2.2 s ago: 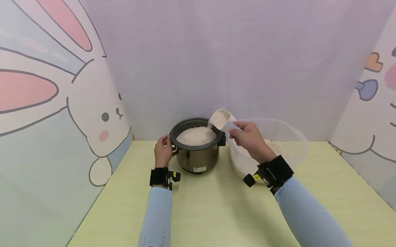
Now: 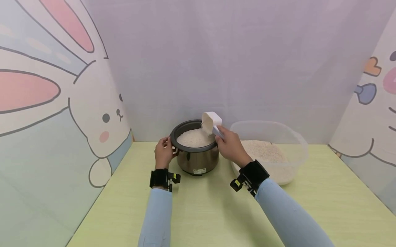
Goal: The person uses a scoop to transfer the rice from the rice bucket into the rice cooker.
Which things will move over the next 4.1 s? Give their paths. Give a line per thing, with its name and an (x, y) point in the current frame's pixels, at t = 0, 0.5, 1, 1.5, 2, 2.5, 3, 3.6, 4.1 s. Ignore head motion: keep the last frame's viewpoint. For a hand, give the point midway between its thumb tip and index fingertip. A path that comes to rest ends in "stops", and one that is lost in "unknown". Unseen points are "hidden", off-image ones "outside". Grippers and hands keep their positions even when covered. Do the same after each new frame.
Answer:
white plastic rice scoop: (213, 126) (208, 123) (207, 125) (202, 128) (204, 129) (204, 126) (206, 126) (229, 129) (231, 139)
right hand: (218, 131) (214, 131) (214, 133) (210, 137) (212, 138) (213, 136) (216, 138) (232, 137) (235, 149)

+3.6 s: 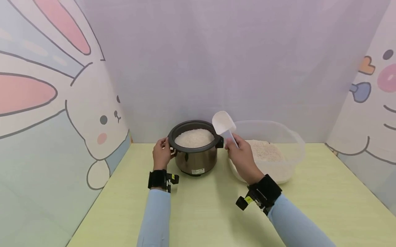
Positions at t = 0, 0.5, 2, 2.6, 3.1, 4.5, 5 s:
white plastic rice scoop: (226, 129) (229, 139) (223, 169) (222, 177) stops
right hand: (229, 137) (232, 149) (223, 178) (220, 184) (223, 181) stops

